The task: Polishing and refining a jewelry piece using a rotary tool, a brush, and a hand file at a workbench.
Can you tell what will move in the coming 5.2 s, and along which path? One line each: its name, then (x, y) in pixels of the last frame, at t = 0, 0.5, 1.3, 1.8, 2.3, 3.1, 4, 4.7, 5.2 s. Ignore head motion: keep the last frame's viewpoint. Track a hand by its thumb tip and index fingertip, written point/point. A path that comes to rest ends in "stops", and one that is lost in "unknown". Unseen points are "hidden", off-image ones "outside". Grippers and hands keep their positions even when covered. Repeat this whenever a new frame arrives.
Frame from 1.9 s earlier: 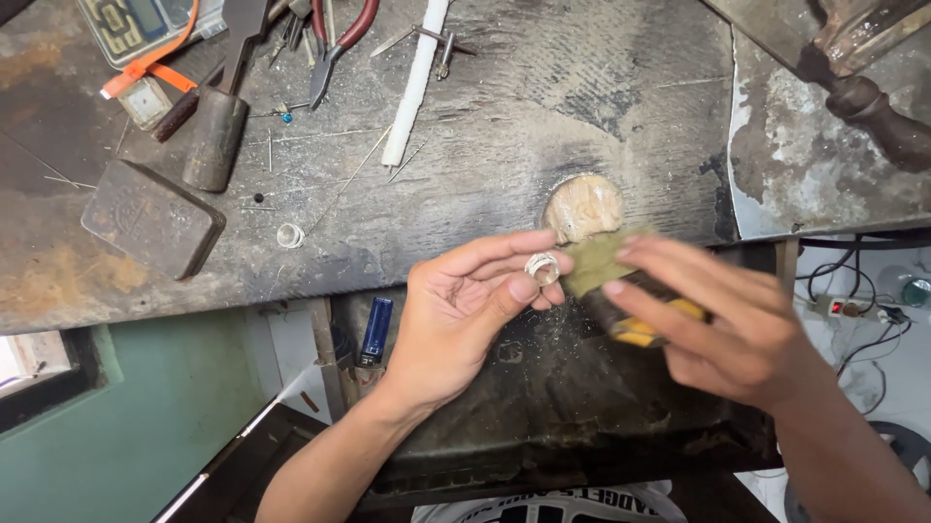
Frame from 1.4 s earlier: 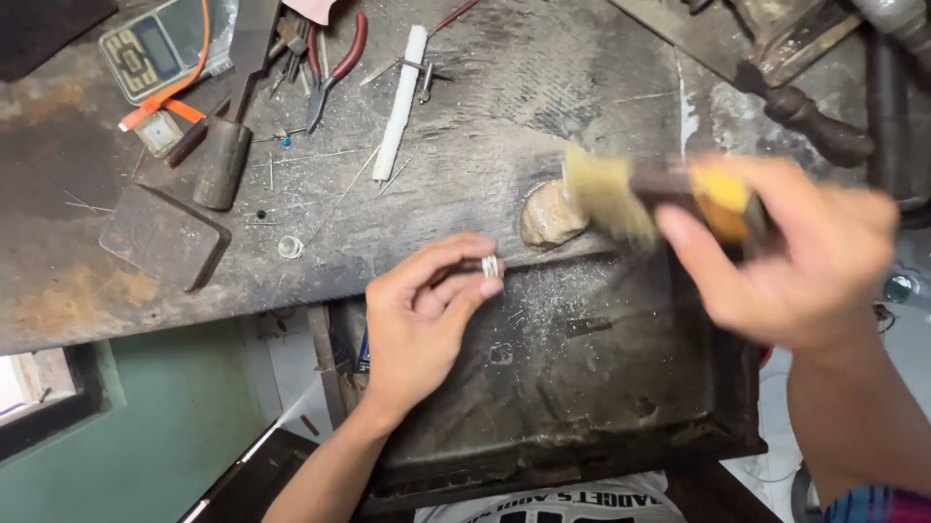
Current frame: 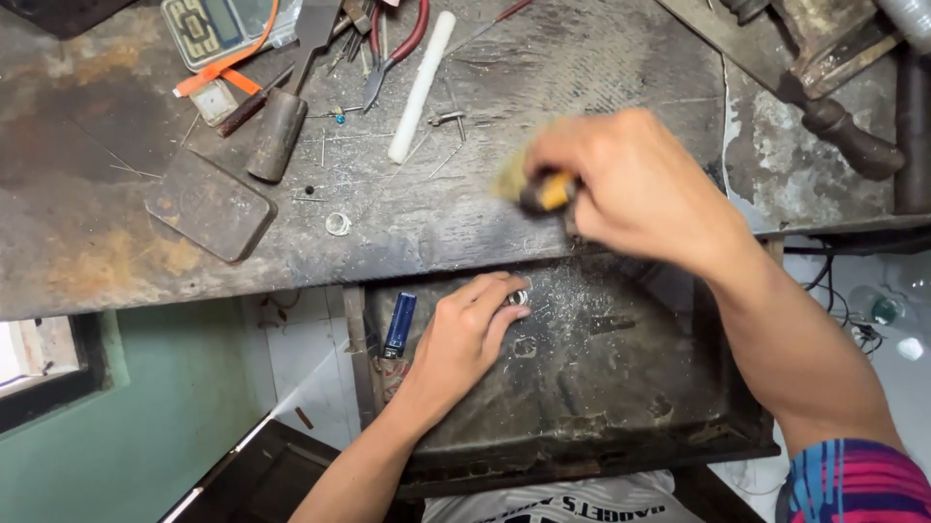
silver ring: (518, 296) (516, 296) (546, 309) (570, 293) (584, 303) hidden (559, 293) (561, 291) (577, 309)
wide brush with short yellow handle: (535, 187) (519, 222) (509, 249) (709, 119) (676, 253) (628, 285) (672, 291) (628, 267) (639, 112)
left hand: (527, 309)/(525, 287) (524, 306)/(524, 286) (546, 319)/(541, 310) (571, 296)/(576, 269) (586, 310)/(595, 294) (574, 294)/(565, 262) (571, 304)/(554, 280) (564, 301)/(559, 281) (579, 323)/(572, 283)
right hand: (583, 164)/(540, 190) (577, 212)/(520, 230) (561, 237)/(514, 262) (765, 125)/(709, 117) (736, 283)/(688, 252) (675, 288)/(664, 277) (670, 302)/(681, 288) (670, 290)/(674, 275) (673, 86)/(677, 34)

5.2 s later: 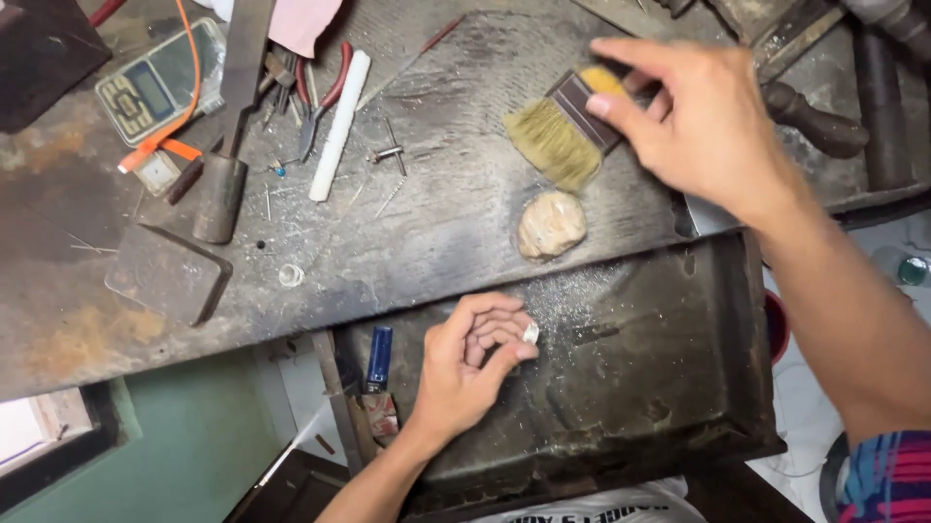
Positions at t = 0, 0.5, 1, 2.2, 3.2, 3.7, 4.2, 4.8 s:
silver ring: (531, 333) (522, 326) (515, 326) (589, 202) stops
wide brush with short yellow handle: (567, 125) (583, 76) stops
slim metal hand file: hidden hidden hidden (589, 55) (622, 255) (603, 245) (613, 259) (588, 208)
left hand: (535, 347)/(523, 307) (528, 343)/(521, 333) (522, 343)/(508, 323) (598, 215)/(598, 190) (586, 219)/(569, 158) (586, 217)/(572, 171) (586, 219)/(572, 173) (584, 209)/(571, 173)

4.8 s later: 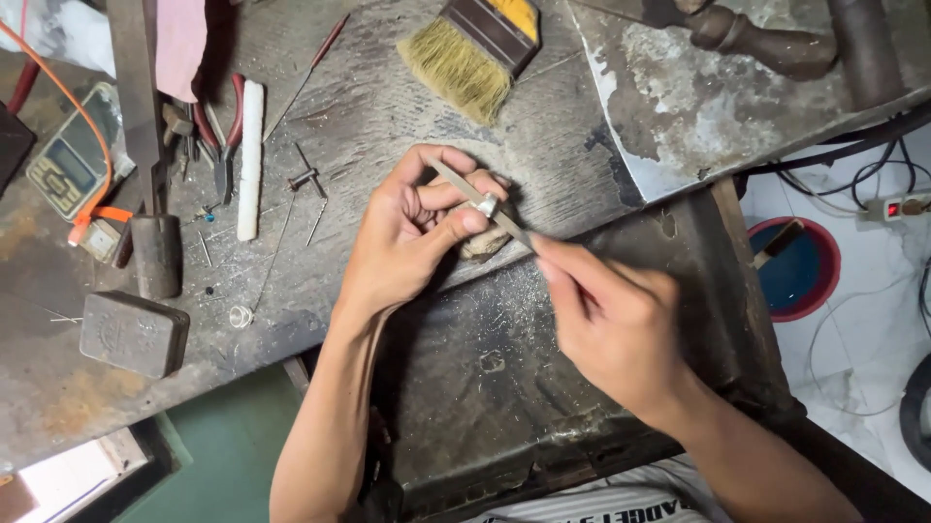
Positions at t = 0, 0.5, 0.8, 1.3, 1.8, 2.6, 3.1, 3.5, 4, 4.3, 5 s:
slim metal hand file: (492, 209) (507, 219) (506, 218) (508, 232) (524, 252) (480, 201) (502, 224) (472, 193) (484, 210) (469, 190) (530, 258)
left hand: (485, 212)/(470, 172) (480, 213)/(460, 150) (481, 211)/(463, 147) (482, 214)/(452, 163) (482, 215)/(456, 170) (484, 215)/(457, 178) (482, 214)/(455, 178) (486, 216)/(460, 176) (484, 215)/(457, 184) (486, 217)/(455, 188) (481, 216)/(447, 189)
right hand: (551, 262)/(542, 243) (576, 277)/(557, 257) (576, 287)/(558, 266) (566, 294)/(549, 269) (577, 311)/(562, 288) (545, 266)/(530, 241) (561, 282)/(544, 259) (536, 256)/(523, 229) (548, 273)/(536, 248) (539, 251)/(526, 231) (574, 314)/(562, 282)

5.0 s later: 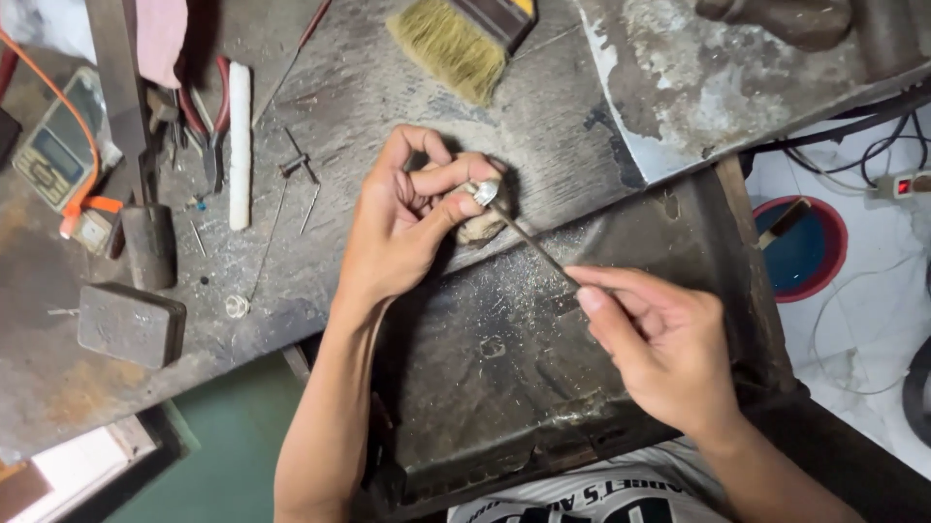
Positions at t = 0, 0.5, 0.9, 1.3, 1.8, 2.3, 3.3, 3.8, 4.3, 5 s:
slim metal hand file: (529, 241) (533, 242) (535, 245) (496, 209) (518, 230) (530, 239) (550, 234) (549, 235) (542, 240) (506, 218)
left hand: (478, 199)/(443, 172) (480, 196)/(443, 172) (476, 197)/(441, 173) (476, 198)/(445, 176) (477, 200)/(444, 172) (479, 199)/(442, 172) (492, 204)/(474, 175) (493, 206)/(468, 158) (489, 202)/(493, 171) (485, 199)/(442, 144)
right hand: (575, 297)/(563, 265) (584, 296)/(573, 270) (582, 299)/(571, 271) (552, 268)/(539, 239) (573, 287)/(556, 258) (586, 293)/(572, 270) (634, 304)/(619, 279) (616, 292)/(599, 270) (605, 301)/(586, 276) (563, 283)/(544, 254)

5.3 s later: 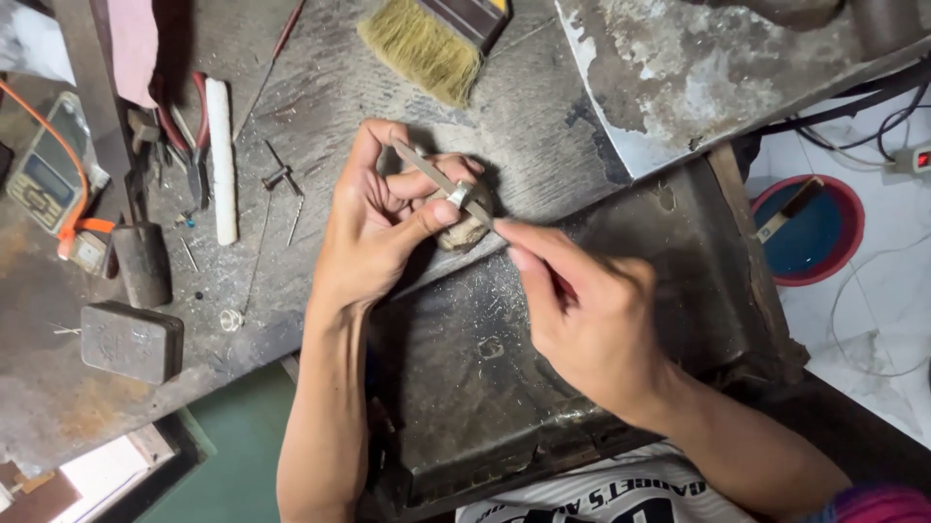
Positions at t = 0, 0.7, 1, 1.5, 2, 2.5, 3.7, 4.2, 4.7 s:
silver ring: (460, 193) (460, 191) (460, 192) (458, 192) (458, 188) (453, 185) (450, 179) (448, 177) (449, 186)
slim metal hand file: (447, 186) (495, 233) (466, 206) (494, 238) (499, 238) (518, 242) (510, 225) (508, 223) (438, 175)
left hand: (456, 205)/(412, 158) (455, 204)/(414, 174) (454, 206)/(415, 167) (453, 205)/(407, 176) (454, 202)/(406, 175) (446, 196)/(414, 137) (434, 210)/(465, 151) (440, 192)/(461, 156) (450, 197)/(442, 194)
right hand: (519, 250)/(505, 226) (554, 295)/(539, 270) (533, 271)/(515, 243) (551, 301)/(532, 267) (556, 298)/(540, 271) (590, 302)/(567, 276) (573, 278)/(553, 252) (571, 280)/(554, 254) (520, 245)/(505, 226)

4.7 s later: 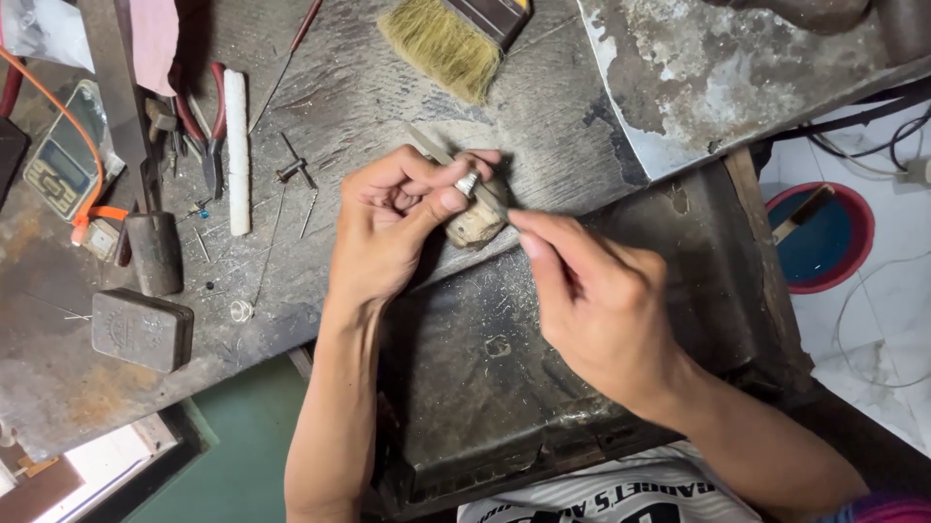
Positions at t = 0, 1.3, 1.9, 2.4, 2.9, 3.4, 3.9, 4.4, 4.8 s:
silver ring: (467, 183) (477, 198) (477, 196) (479, 195) (482, 192) (483, 197) (481, 194) (481, 193) (473, 199)
slim metal hand file: (457, 171) (443, 166) (514, 238) (453, 169) (490, 205) (519, 239) (532, 250) (527, 243) (533, 253)
left hand: (468, 195)/(460, 191) (474, 208)/(461, 216) (473, 202)/(460, 214) (474, 210)/(467, 207) (481, 203)/(467, 210) (482, 204)/(470, 211) (480, 207)/(468, 213) (482, 204)/(466, 216) (479, 208)/(466, 178)
right hand: (537, 244)/(523, 225) (517, 233)/(502, 215) (567, 294)/(551, 270) (519, 233)/(508, 212) (540, 269)/(525, 241) (568, 294)/(550, 267) (580, 299)/(558, 280) (586, 305)/(571, 286) (589, 317)/(572, 288)

